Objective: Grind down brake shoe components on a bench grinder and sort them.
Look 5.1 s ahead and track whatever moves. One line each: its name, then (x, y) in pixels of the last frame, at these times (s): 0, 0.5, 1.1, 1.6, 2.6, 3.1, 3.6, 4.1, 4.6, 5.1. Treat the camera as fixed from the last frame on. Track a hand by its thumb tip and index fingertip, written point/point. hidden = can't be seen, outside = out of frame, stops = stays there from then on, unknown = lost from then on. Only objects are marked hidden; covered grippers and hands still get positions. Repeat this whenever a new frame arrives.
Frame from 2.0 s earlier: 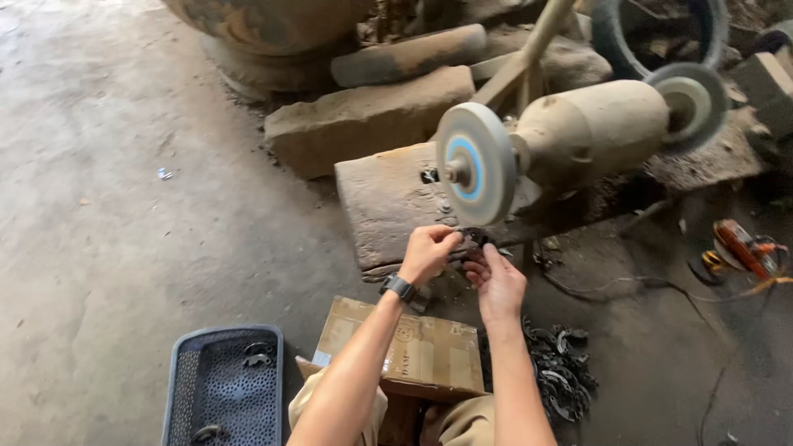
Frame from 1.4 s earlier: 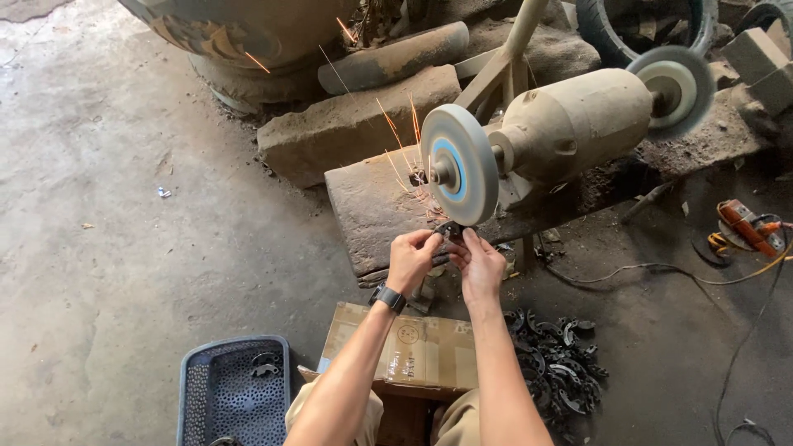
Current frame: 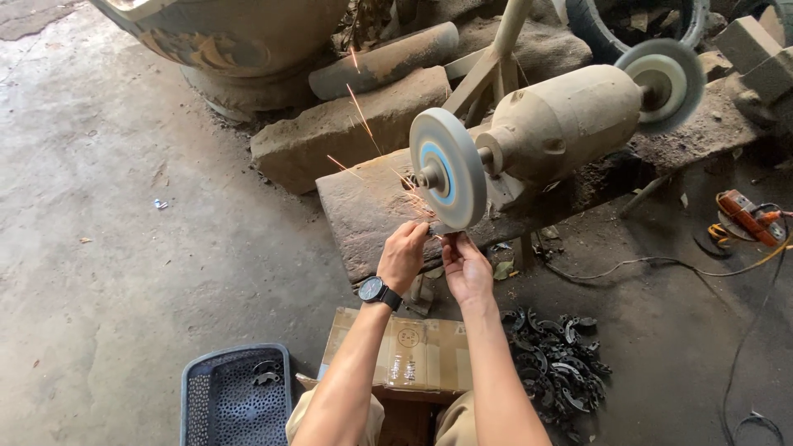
curved metal brake shoe: (441, 230) (424, 232) (430, 227) (426, 234) (273, 306) (300, 397) hidden hidden hidden hidden
left hand: (422, 237)/(425, 232) (404, 244)/(405, 234) (418, 244)/(418, 239) (408, 250)/(409, 243) (278, 334)/(272, 323) (306, 398)/(299, 399) (290, 376)/(284, 372) (469, 326)/(473, 312) (533, 356)/(538, 341) (544, 376)/(541, 363)
right hand: (463, 236)/(459, 229) (443, 235)/(436, 229) (450, 231)/(447, 227) (441, 235)/(435, 233) (387, 291)/(379, 284) (368, 327)/(365, 310) (369, 320)/(369, 305) (526, 324)/(527, 314) (579, 393)/(576, 394) (582, 377)/(583, 383)

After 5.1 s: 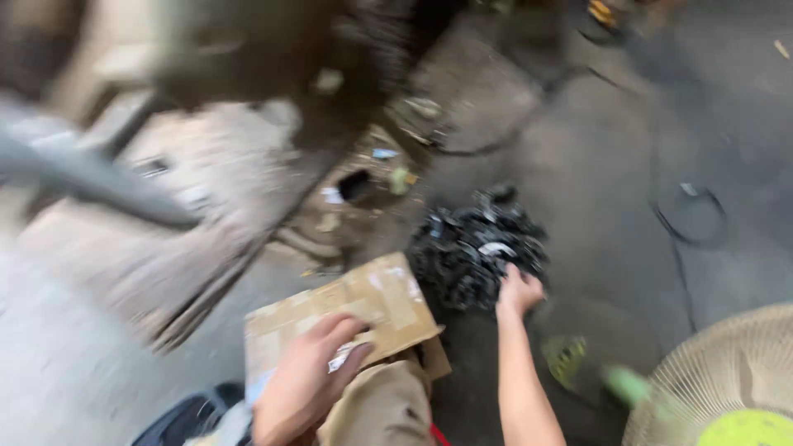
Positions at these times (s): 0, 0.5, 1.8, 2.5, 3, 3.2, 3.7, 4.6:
curved metal brake shoe: (522, 273) (360, 323) (285, 264) (275, 269) (280, 266) (287, 266) (295, 266) (296, 264)
left hand: (369, 351)/(368, 333) (314, 376)/(283, 338) (259, 291)/(253, 281) (254, 290)/(252, 284) (259, 288)/(256, 280) (263, 287)/(257, 277) (275, 284)/(269, 276) (278, 282)/(269, 271)
right hand: (511, 264)/(516, 269) (395, 267)/(388, 273) (323, 243)/(318, 237) (315, 249)/(310, 241) (317, 247)/(312, 239) (324, 246)/(318, 238) (328, 241)/(320, 232) (329, 239)/(322, 234)

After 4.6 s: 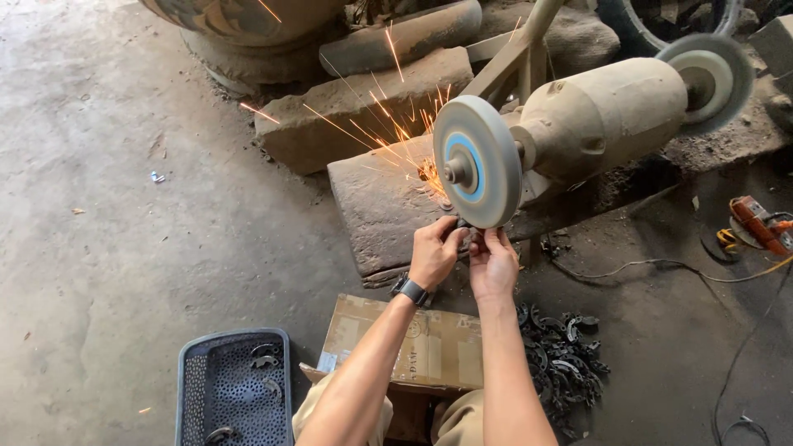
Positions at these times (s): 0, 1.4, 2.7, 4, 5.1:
curved metal brake shoe: (468, 227) (450, 227) (453, 227) (441, 224) (453, 224)
left hand: (463, 230)/(459, 220) (441, 237)/(439, 228) (446, 239)/(443, 235) (430, 240)/(428, 234) (447, 234)/(447, 221)
right hand: (493, 226)/(488, 219) (473, 224)/(466, 219) (472, 227)/(468, 220) (459, 227)/(454, 222) (477, 226)/(476, 219)

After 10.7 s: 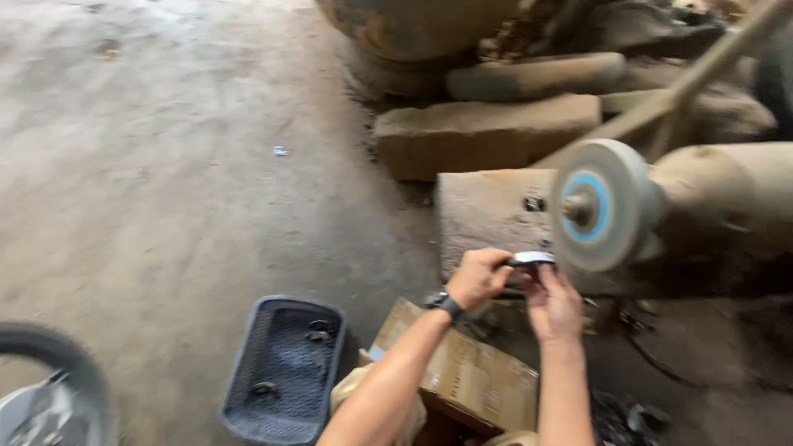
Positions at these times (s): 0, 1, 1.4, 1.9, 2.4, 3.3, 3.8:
curved metal brake shoe: (530, 259) (552, 268) (532, 263) (559, 267) (557, 268) (550, 263) (561, 267)
left hand: (510, 267)/(512, 256) (544, 278)/(546, 281) (513, 270)/(512, 257) (558, 274)/(561, 264) (555, 273)/(555, 273) (541, 271)/(542, 262) (557, 270)/(552, 273)
right hand: (548, 267)/(546, 260) (573, 269)/(568, 265) (545, 273)/(544, 265) (588, 269)/(586, 262) (589, 270)/(584, 264) (576, 272)/(571, 266) (592, 272)/(586, 266)

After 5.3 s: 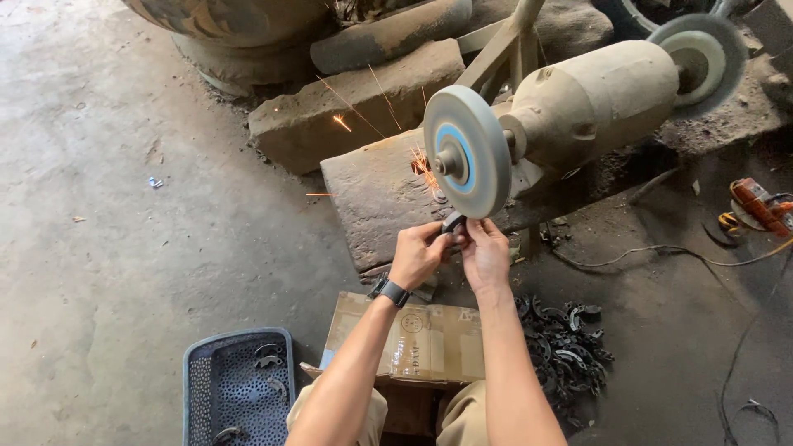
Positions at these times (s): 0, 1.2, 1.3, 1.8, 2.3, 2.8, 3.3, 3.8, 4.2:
curved metal brake shoe: (452, 223) (440, 222) (439, 217) (435, 216) (428, 218) (429, 214) (439, 219) (460, 224) (451, 220)
left hand: (449, 234)/(451, 232) (433, 234)/(434, 228) (428, 233)/(430, 224) (426, 229)/(426, 220) (418, 235)/(420, 226) (417, 230)/(419, 222) (421, 235)/(422, 225) (448, 219)/(450, 226) (439, 223)/(440, 227)
right hand: (474, 217)/(468, 214) (463, 223)/(459, 218) (459, 221)/(456, 216) (457, 220)/(455, 213) (447, 221)/(442, 217) (445, 218)/(442, 212) (454, 225)/(449, 219) (476, 230)/(470, 229) (466, 224)/(462, 220)

